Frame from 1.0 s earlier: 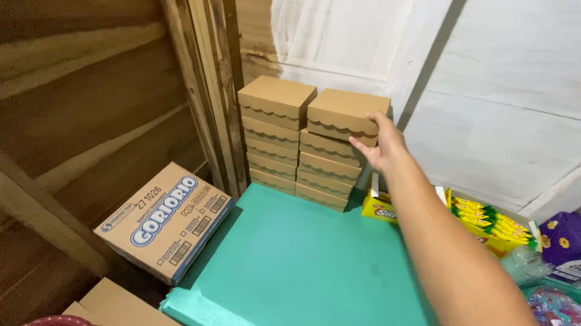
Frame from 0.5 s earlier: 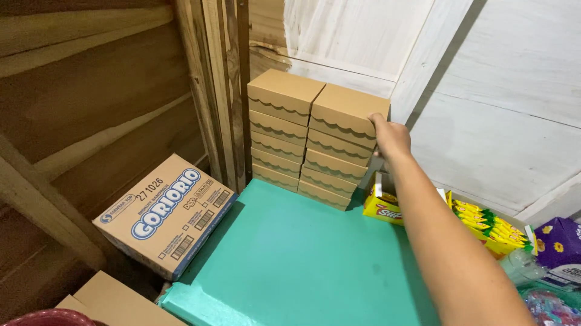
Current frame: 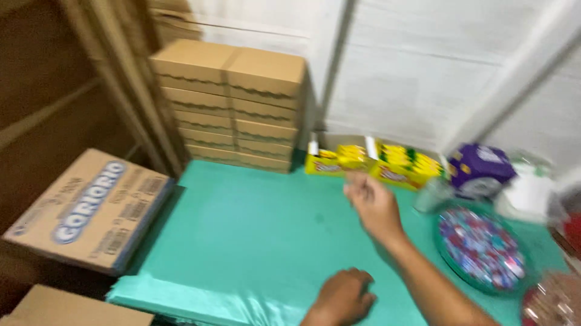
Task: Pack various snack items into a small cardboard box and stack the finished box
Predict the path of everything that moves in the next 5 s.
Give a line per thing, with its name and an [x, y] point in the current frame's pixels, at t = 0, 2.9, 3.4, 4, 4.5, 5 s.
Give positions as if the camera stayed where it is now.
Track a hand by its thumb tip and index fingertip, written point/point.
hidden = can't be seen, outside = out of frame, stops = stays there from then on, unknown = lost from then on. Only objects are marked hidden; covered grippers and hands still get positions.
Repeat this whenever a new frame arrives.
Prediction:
brown cardboard box with hinged lid: hidden hidden hidden [455, 246] [384, 272] [382, 279]

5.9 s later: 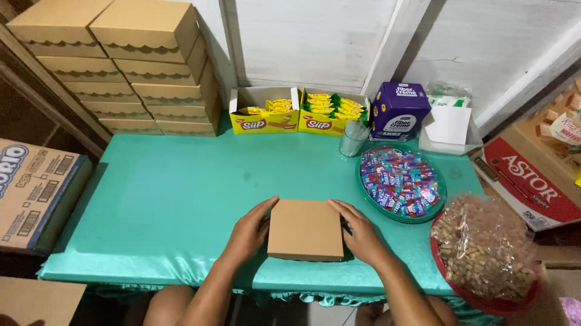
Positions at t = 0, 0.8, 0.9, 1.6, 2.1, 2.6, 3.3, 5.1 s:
brown cardboard box with hinged lid: [306, 229] [306, 222] [306, 220] [307, 211] [306, 215] [306, 219] [306, 215] hidden
left hand: [266, 225]/[278, 195] [273, 213]/[277, 200] [275, 211]/[279, 200] [263, 195]/[275, 203] [274, 204]/[275, 214] [273, 212]/[273, 221] [274, 209]/[274, 214] unknown
right hand: [343, 227]/[328, 199] [337, 213]/[332, 211] [334, 210]/[331, 210] [352, 199]/[342, 211] [346, 199]/[342, 222] [335, 209]/[336, 223] [331, 213]/[331, 216] outside

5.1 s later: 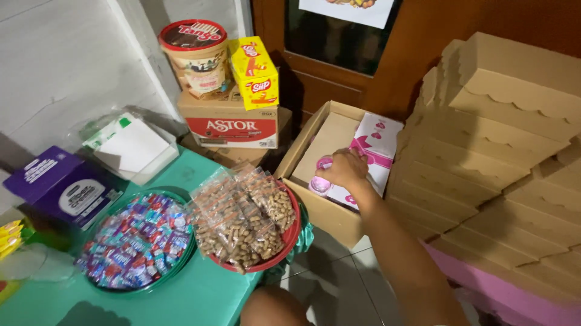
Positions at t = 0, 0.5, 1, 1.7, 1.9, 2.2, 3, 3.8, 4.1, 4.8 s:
plastic cup with pink lid: [326, 164] [322, 157] [229, 188] outside outside outside outside outside stops
right hand: [316, 171]/[334, 163] [314, 166]/[326, 146] [219, 205]/[226, 164] outside outside outside outside [54, 309]/[57, 295] [51, 241]/[42, 236] [43, 249]/[41, 247]

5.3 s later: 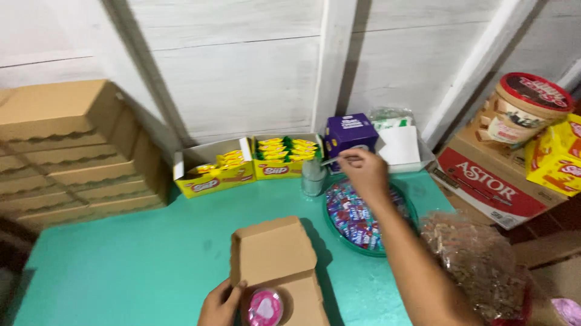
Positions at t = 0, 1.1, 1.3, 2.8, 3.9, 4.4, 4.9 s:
brown cardboard box with hinged lid: [277, 276] [282, 281] [281, 281] hidden [274, 276] [277, 289] [277, 289]
thin clear straw: [332, 160] [270, 281] [265, 283] hidden hidden hidden hidden
small clear bag of peanuts: hidden hidden hidden [463, 246] [469, 258] [311, 274] [271, 286]
right hand: [339, 160]/[340, 157] [292, 282]/[291, 273] [285, 287]/[279, 280] [474, 244]/[481, 233] [479, 257]/[480, 254] [321, 271]/[326, 275] [276, 310]/[284, 274]

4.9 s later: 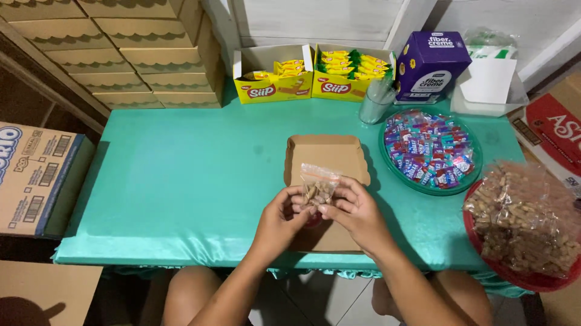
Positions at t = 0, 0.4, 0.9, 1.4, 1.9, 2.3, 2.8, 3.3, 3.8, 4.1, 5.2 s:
small clear bag of peanuts: [319, 188] [318, 193] [318, 193] [321, 195] [320, 200] [318, 200] [316, 203] [317, 194] [321, 196] [317, 195] [344, 218]
left hand: [317, 212]/[311, 193] [315, 209]/[313, 197] [315, 207]/[307, 190] [316, 210]/[307, 193] [317, 207]/[313, 195] [312, 205]/[309, 198] [306, 203]/[307, 197] [315, 208]/[305, 187] [309, 204]/[307, 190] [311, 205]/[314, 192] [295, 195]/[298, 186]
right hand: [321, 208]/[331, 181] [324, 206]/[332, 183] [323, 207]/[330, 181] [320, 211]/[322, 189] [320, 203]/[319, 195] [319, 198]/[318, 199] [327, 193]/[320, 193] [321, 205]/[328, 182] [327, 198]/[336, 192] [320, 204]/[323, 190] [358, 210]/[351, 201]

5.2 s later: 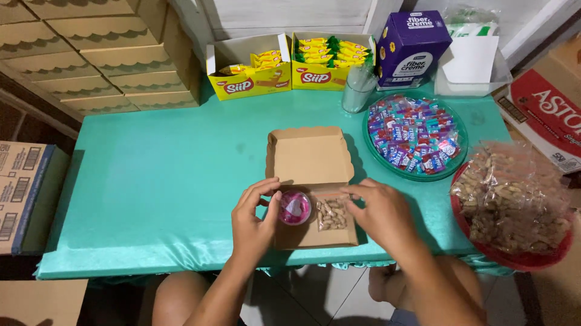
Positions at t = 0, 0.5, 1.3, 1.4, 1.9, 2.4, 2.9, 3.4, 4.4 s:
brown cardboard box with hinged lid: [310, 187] [311, 188] [315, 186] [310, 181] [296, 181] [299, 179] [312, 185] stops
small pack of purple and teal candies: hidden hidden hidden hidden [413, 139] [414, 139] [398, 146] [305, 192] [319, 216]
left hand: [277, 194]/[280, 185] [276, 192]/[275, 181] [275, 188]/[268, 173] [271, 188]/[262, 173] [257, 190]/[244, 181] [260, 192]/[247, 179] [267, 185]/[256, 170] [301, 211]/[288, 182] [311, 226]/[310, 213]
right hand: [345, 203]/[338, 195] [327, 222]/[328, 220] [404, 142]/[406, 136] [418, 134]/[425, 127] [405, 132]/[417, 133] [406, 136]/[412, 134] [392, 144]/[401, 141] [313, 202]/[314, 182] [317, 222]/[311, 210]

